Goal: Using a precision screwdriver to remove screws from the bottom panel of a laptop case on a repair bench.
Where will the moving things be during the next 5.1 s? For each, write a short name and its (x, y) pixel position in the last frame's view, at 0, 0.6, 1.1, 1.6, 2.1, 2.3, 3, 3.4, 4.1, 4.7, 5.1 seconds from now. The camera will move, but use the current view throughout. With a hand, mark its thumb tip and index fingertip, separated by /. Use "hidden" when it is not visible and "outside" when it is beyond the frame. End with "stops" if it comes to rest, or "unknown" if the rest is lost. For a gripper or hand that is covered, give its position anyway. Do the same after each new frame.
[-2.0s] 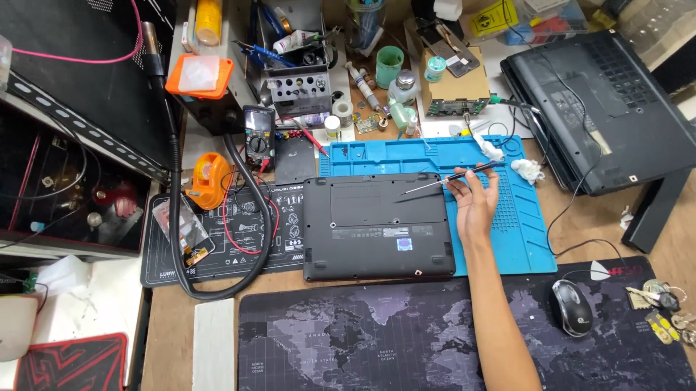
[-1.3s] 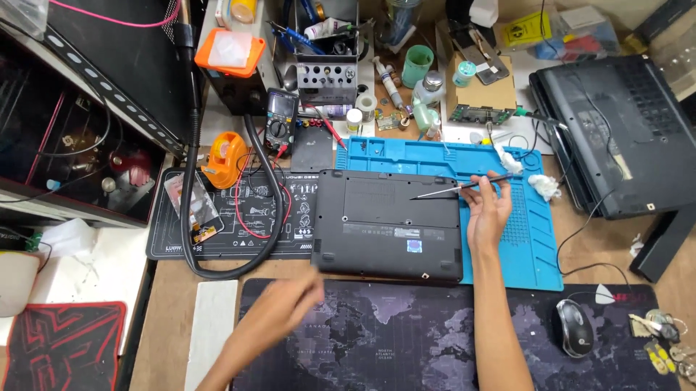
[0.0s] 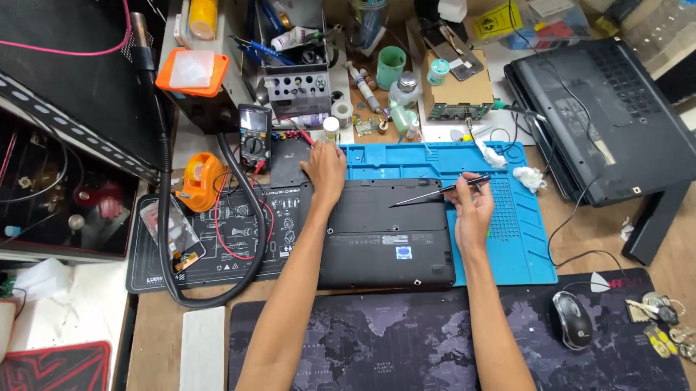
black precision screwdriver: (444, 191) (445, 193) (445, 191) (443, 192) (429, 194) (400, 200) (392, 205) (395, 206) (407, 200) (463, 216) (452, 215)
left hand: (339, 157)/(340, 159) (338, 158)/(340, 163) (338, 155)/(335, 157) (340, 182)/(339, 182) (336, 224)/(330, 223) (337, 226)/(333, 224) (336, 225)/(334, 225) (337, 225)/(335, 225) (353, 236)/(339, 209) (327, 228)/(318, 211) (317, 228)/(311, 209)
right hand: (461, 182)/(464, 176) (461, 180)/(464, 175) (463, 181)/(466, 177) (462, 183)/(466, 176) (449, 188)/(459, 179) (420, 193)/(430, 181) (412, 198)/(420, 185) (415, 199)/(423, 187) (422, 196)/(449, 176) (482, 205)/(510, 193) (468, 204)/(489, 194)

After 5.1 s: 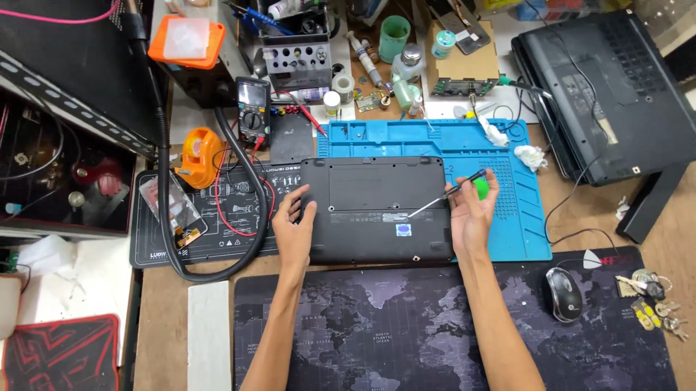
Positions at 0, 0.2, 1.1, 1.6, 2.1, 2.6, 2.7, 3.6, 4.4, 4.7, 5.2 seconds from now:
black precision screwdriver: (449, 192) (449, 192) (489, 172) (467, 189) (469, 189) (461, 186) (459, 191) (458, 191) (466, 170) (433, 174) (430, 182)
black laptop with blue sticker: (376, 211) (375, 210) (357, 210) stops
left hand: (314, 204)/(308, 186) (313, 206)/(312, 189) (381, 214)/(384, 196) (427, 207)/(430, 198) (418, 206)/(430, 199) (419, 206)/(430, 201) (419, 206)/(430, 201) (417, 207)/(428, 201) (364, 182)/(371, 175) (332, 137)/(335, 132) (338, 132)/(337, 131)
right hand: (466, 181)/(486, 172) (464, 182)/(481, 172) (506, 168)/(554, 151) (472, 188)/(496, 170) (463, 189)/(485, 183) (462, 186)/(477, 177) (464, 187)/(481, 180) (468, 188)/(477, 181) (458, 177)/(481, 155) (432, 178)/(429, 162) (428, 181)/(423, 167)

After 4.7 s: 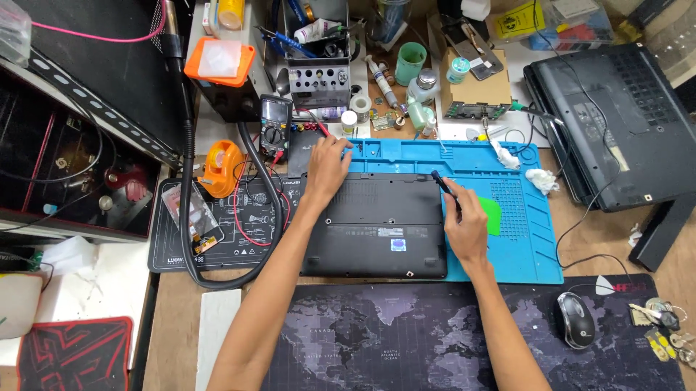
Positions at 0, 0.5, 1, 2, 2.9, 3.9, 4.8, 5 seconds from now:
black precision screwdriver: (448, 191) (445, 199) (447, 197) (430, 186) (421, 191) (421, 189) (322, 207) (306, 205)
left hand: (350, 152)/(353, 148) (355, 148)/(354, 146) (354, 146)/(354, 147) (356, 197)/(364, 192) (364, 203)/(376, 196) (329, 209)/(329, 188) (285, 264)/(285, 232) (280, 264)/(279, 231)
right hand: (447, 195)/(445, 179) (443, 198)/(438, 184) (443, 198)/(440, 185) (447, 185)/(461, 182) (441, 188)/(450, 183) (440, 187)/(453, 179) (330, 208)/(348, 190) (314, 204)/(321, 187)

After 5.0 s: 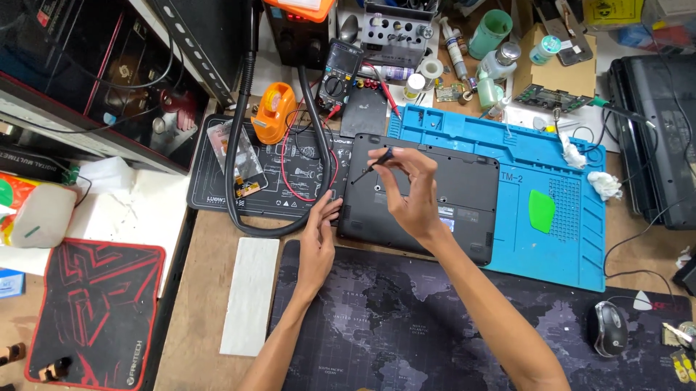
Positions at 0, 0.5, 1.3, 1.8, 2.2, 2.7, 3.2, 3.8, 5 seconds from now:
black precision screwdriver: (374, 165) (362, 164) (361, 170) (362, 167) (372, 159) (468, 131) (496, 159) stops
left hand: (325, 223)/(329, 189) (325, 223)/(329, 190) (328, 224)/(334, 192) (331, 224)/(341, 198) (335, 224)/(351, 204) (339, 226)/(356, 210) (349, 227)/(360, 210) (394, 208)/(390, 181) (411, 141)/(404, 133)
right hand: (380, 166)/(398, 149) (366, 160)/(374, 144) (364, 162)/(373, 153) (368, 159)/(375, 148) (368, 164)/(386, 140) (465, 146)/(467, 124) (490, 162)/(489, 156) (497, 166)/(504, 160) (496, 165)/(498, 160)

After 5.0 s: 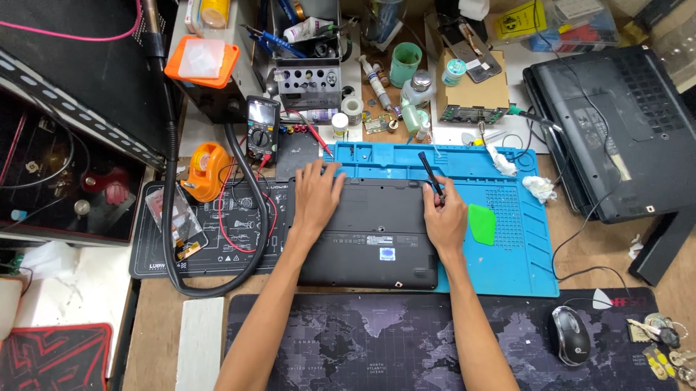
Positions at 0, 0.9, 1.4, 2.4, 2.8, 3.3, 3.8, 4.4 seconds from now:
black precision screwdriver: (433, 179) (433, 181) (433, 181) (406, 189) stops
left hand: (346, 175)/(341, 168) (344, 152)/(345, 154) (339, 167)/(338, 173) (333, 190)/(333, 192) (338, 193)/(338, 196) stops

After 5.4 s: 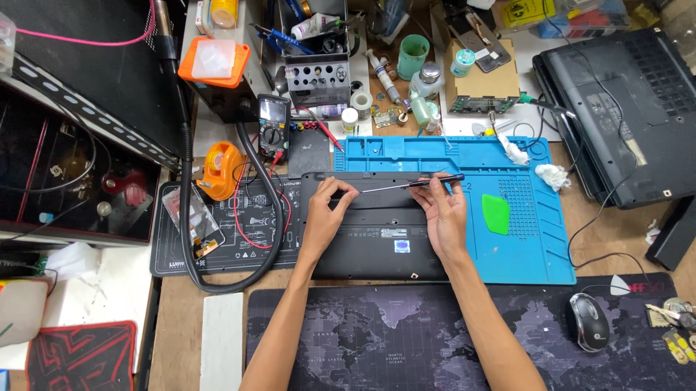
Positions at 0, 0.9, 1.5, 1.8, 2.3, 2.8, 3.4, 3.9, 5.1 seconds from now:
black precision screwdriver: (414, 184) (411, 187) (497, 214) (520, 266) (508, 272) (489, 284) stops
left hand: (356, 191)/(355, 196) (324, 180)/(352, 175) (362, 191)/(366, 183) (422, 248)/(414, 216) (445, 279)/(452, 252) (446, 280)/(452, 257) (452, 279)/(454, 273) stops
right hand: (436, 180)/(438, 174) (436, 182)/(438, 175) (518, 213)/(542, 199) (526, 263)/(585, 250) (504, 276)/(544, 270) (480, 283)/(509, 282) (483, 290)/(498, 293) (488, 298)/(510, 296) (494, 297)/(511, 296)

